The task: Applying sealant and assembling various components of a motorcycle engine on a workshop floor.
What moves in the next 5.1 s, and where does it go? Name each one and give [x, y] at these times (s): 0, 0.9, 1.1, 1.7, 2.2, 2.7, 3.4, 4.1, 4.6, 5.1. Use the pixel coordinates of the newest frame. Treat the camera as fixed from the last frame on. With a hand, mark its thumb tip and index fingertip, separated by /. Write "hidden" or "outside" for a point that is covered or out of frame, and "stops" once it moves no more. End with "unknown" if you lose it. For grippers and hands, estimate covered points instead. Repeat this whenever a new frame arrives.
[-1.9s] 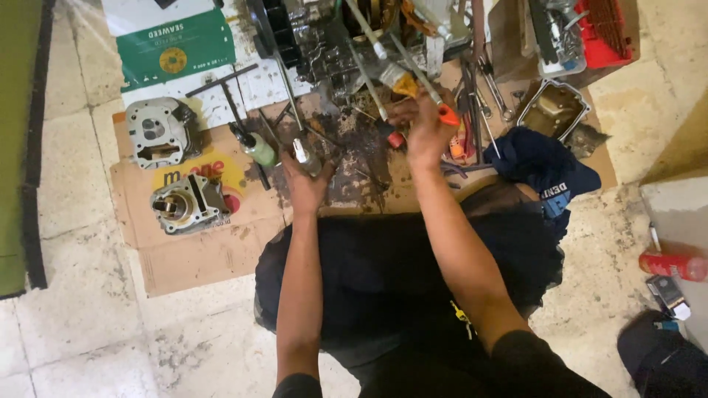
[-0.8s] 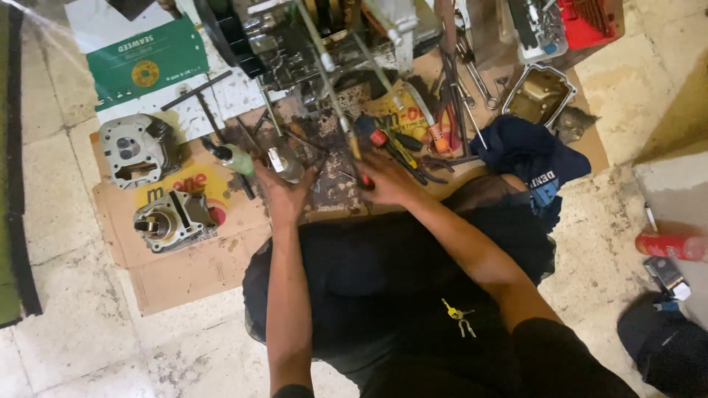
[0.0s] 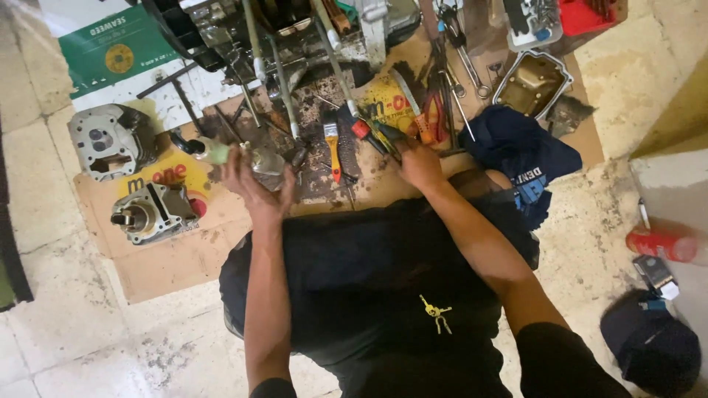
clear spray bottle with white nozzle: [265, 167] [253, 151] stops
yellow and black hand tool: [384, 142] [351, 153] [335, 148] [318, 122] hidden hidden hidden hidden hidden hidden
left hand: [288, 163]/[249, 148] [335, 138]/[333, 127] [333, 120]/[328, 111] [318, 92]/[328, 99] [320, 120]/[314, 107] [321, 123]/[310, 91] [326, 136]/[309, 129] [323, 130]/[303, 84] [312, 124]/[284, 92] [274, 119]/[261, 99]
right hand: [389, 159]/[395, 144] [358, 163]/[353, 165] [340, 141]/[330, 132] [320, 106]/[311, 83] [314, 120]/[311, 90] [319, 121]/[316, 93] [316, 119]/[310, 97] [323, 104]/[311, 113] [318, 112]/[299, 83] [312, 105]/[305, 83]

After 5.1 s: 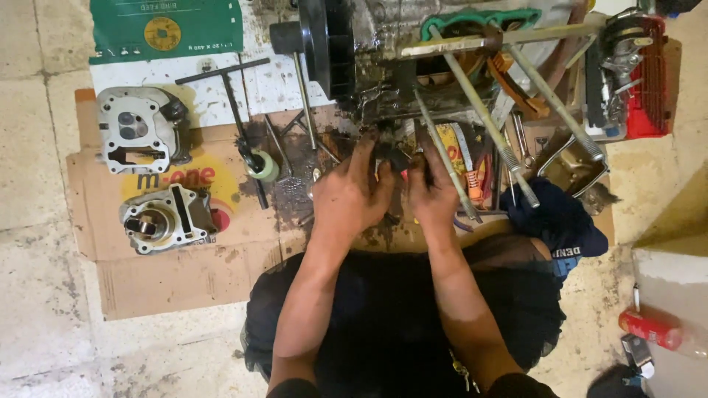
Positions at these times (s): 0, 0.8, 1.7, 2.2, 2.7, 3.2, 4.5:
left hand: [386, 169]/[376, 143] [403, 171]/[382, 144] stops
right hand: [419, 159]/[422, 137] [437, 163]/[439, 144] [456, 148]/[450, 122] [433, 160]/[433, 128] [434, 153]/[440, 121] [450, 148]/[447, 129] [448, 143]/[454, 120]

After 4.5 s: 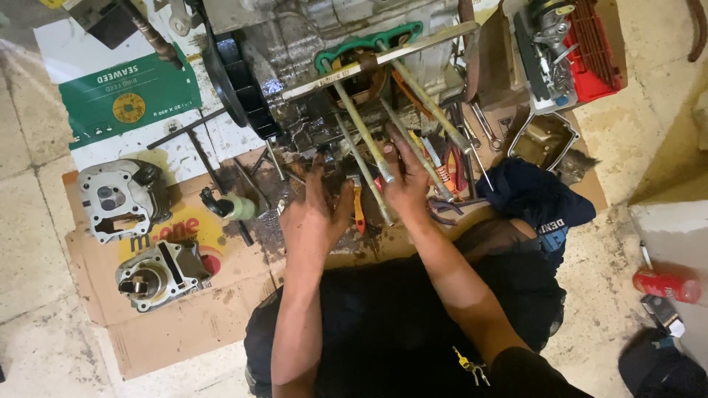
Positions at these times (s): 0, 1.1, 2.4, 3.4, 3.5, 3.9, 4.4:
yellow and black hand tool: hidden hidden hidden hidden hidden [407, 207] [388, 195]
left hand: [353, 187]/[328, 171] [353, 187]/[325, 174] [354, 186]/[328, 174] [353, 186]/[328, 172] [353, 186]/[327, 172] [341, 183]/[322, 155] [355, 192]/[338, 150]
right hand: [391, 152]/[391, 131] [409, 150]/[404, 138] [384, 150]/[359, 134] [362, 154]/[345, 151] [371, 156]/[354, 148] [353, 163]/[350, 147] [361, 177]/[351, 145]

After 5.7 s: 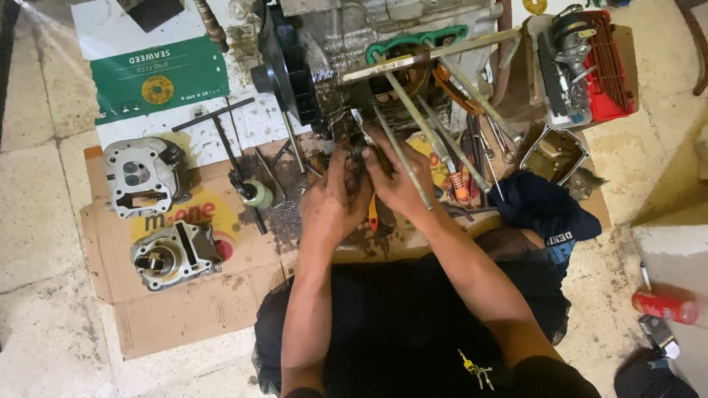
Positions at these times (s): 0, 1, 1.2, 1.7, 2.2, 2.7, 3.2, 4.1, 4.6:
left hand: [369, 185]/[349, 151] [341, 179]/[336, 146] [342, 178]/[343, 141] [348, 188]/[345, 144] [350, 189]/[345, 140] [352, 186]/[345, 133] [362, 189]/[346, 136] [348, 185]/[314, 140] [350, 182]/[334, 135]
right hand: [368, 150]/[362, 130] [360, 174]/[347, 155] [355, 169]/[344, 150] [359, 170]/[347, 156] [356, 170]/[346, 152] [347, 158]/[340, 139] [352, 154]/[345, 139] [352, 162]/[339, 151] [340, 139]/[330, 117]

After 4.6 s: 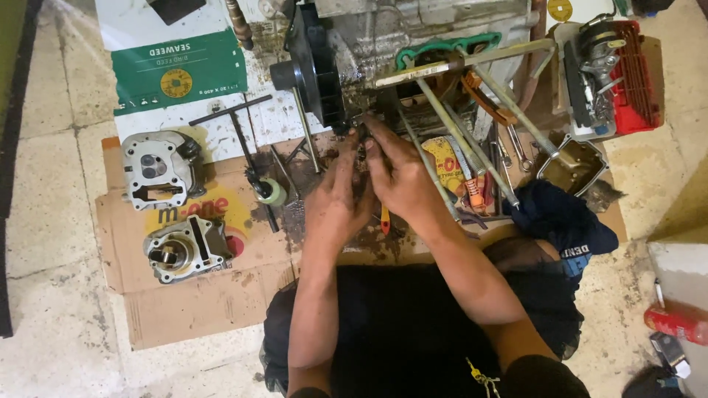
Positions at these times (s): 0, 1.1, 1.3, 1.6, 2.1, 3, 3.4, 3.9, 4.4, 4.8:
orange-handled paintbrush: [385, 213] [385, 213] [385, 213] [385, 213] [385, 213] [385, 213] [385, 213] [385, 213] [399, 218] [411, 221]
left hand: [368, 184]/[356, 136] [369, 191]/[366, 172] [370, 190]/[366, 176] [368, 195]/[365, 177] [369, 195]/[370, 175] [398, 245]/[392, 231] [373, 262]/[365, 259] [390, 225]/[377, 218] [438, 220]/[416, 210] [438, 257]/[411, 231]
right hand: [364, 141]/[354, 118] [355, 143]/[347, 118] [352, 144]/[341, 118] [353, 145]/[344, 121] [365, 146]/[358, 115] [439, 225]/[444, 212] [432, 229]/[436, 217] [418, 239]/[419, 228] [419, 229]/[423, 199] [403, 231]/[403, 208]

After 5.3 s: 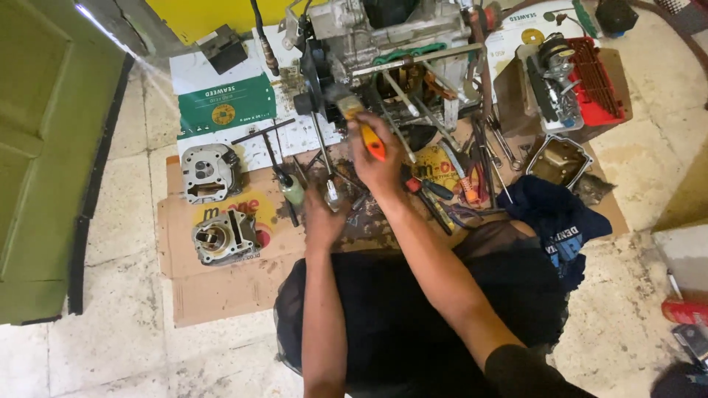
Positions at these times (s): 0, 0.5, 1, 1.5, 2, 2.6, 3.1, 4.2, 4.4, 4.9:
orange-handled paintbrush: [363, 126] [365, 132] [365, 151] [355, 130] [344, 131] [363, 137] [369, 143] [423, 147] [393, 153] [364, 162]
clear spray bottle with white nozzle: [334, 197] [336, 195] [340, 191] [341, 190] [338, 186] [329, 156] [326, 162] [344, 175] [343, 171] [331, 172]
left hand: [354, 197]/[315, 175] [346, 213]/[325, 193] [340, 208]/[324, 184] [348, 211]/[328, 187] [354, 193]/[319, 166] [347, 156]/[339, 125] [347, 142]/[345, 132] [366, 162]/[361, 141] [363, 153]/[357, 143] [344, 153]/[341, 148]
right hand: [347, 128]/[350, 123] [352, 129]/[352, 124] [348, 148]/[350, 147] [339, 126]/[344, 127] [348, 147]/[341, 127] [346, 137]/[353, 135] [354, 131]/[360, 133] [402, 141]/[407, 144] [384, 146]/[389, 147] [354, 155]/[359, 155]

